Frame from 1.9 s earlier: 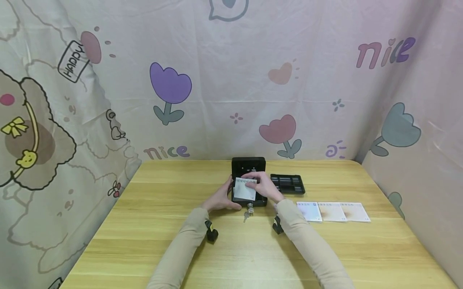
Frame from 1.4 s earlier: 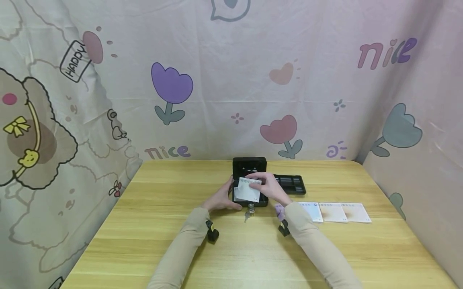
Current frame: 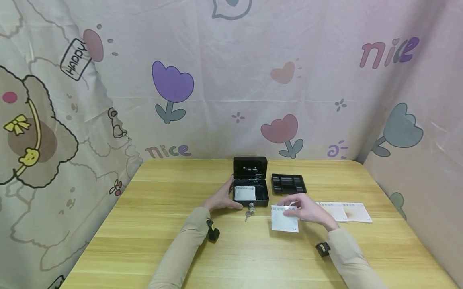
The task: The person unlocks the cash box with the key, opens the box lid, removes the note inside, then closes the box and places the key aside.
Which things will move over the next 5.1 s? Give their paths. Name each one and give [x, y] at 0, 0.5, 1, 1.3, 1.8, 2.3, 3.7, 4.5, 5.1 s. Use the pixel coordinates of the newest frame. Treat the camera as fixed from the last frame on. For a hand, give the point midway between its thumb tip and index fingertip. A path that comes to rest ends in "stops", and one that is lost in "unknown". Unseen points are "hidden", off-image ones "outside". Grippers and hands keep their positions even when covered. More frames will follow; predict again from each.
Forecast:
pale green folded banknote: [285, 218] [292, 226] [293, 231] [293, 233] stops
right hand: [277, 212] [284, 220] [287, 226] [287, 228] [286, 229] [287, 229] [281, 220] [272, 210] [260, 200]

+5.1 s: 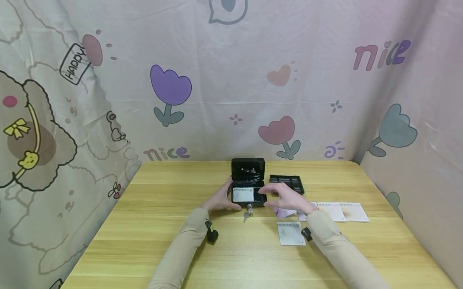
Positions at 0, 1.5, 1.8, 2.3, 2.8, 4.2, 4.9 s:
right hand: [257, 200] [239, 188] [238, 190] [237, 193] [237, 193] [235, 193] [237, 189]

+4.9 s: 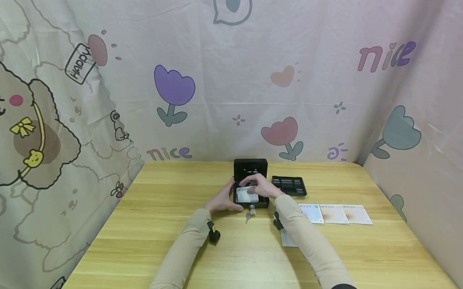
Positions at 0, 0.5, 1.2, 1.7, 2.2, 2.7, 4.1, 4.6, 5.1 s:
pale green folded banknote: [247, 194] [248, 192] [253, 194] [272, 201] [290, 210] [309, 219] [319, 234] stops
right hand: [239, 190] [241, 185] [247, 187] [266, 195] [286, 202] [304, 211] [313, 229] stops

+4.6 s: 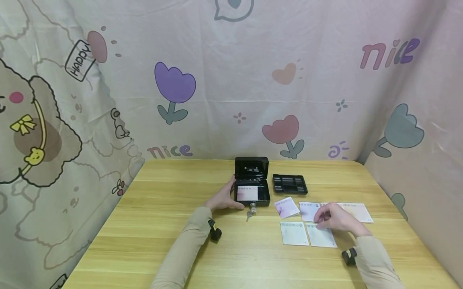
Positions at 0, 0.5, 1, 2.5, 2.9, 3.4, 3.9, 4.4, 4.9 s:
right hand: [314, 229] [312, 226] [309, 217] [255, 187] [248, 186] [243, 187] [242, 190] stops

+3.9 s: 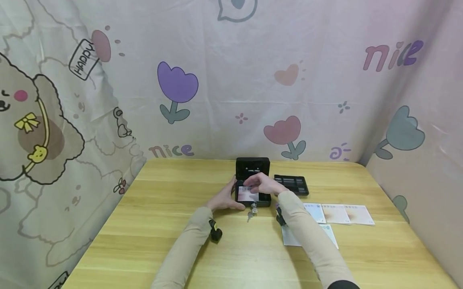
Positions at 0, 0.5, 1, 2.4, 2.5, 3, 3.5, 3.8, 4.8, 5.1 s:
pink folded banknote: [248, 193] [248, 193] [248, 194] [250, 193] [249, 192] [251, 190] [257, 187] [270, 192] [316, 209] [329, 215]
right hand: [243, 190] [242, 192] [241, 191] [242, 186] [243, 186] [245, 184] [252, 180] [264, 184] [310, 200] [324, 205]

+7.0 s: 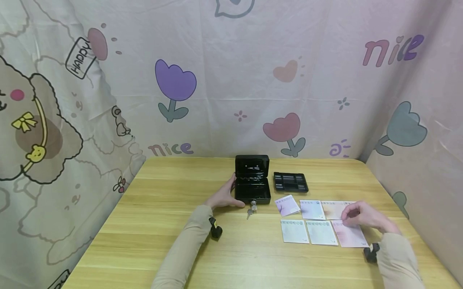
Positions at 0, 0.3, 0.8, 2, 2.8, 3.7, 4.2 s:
right hand: [343, 225] [343, 226] [338, 216] [312, 189] [295, 182] [286, 182] [285, 183]

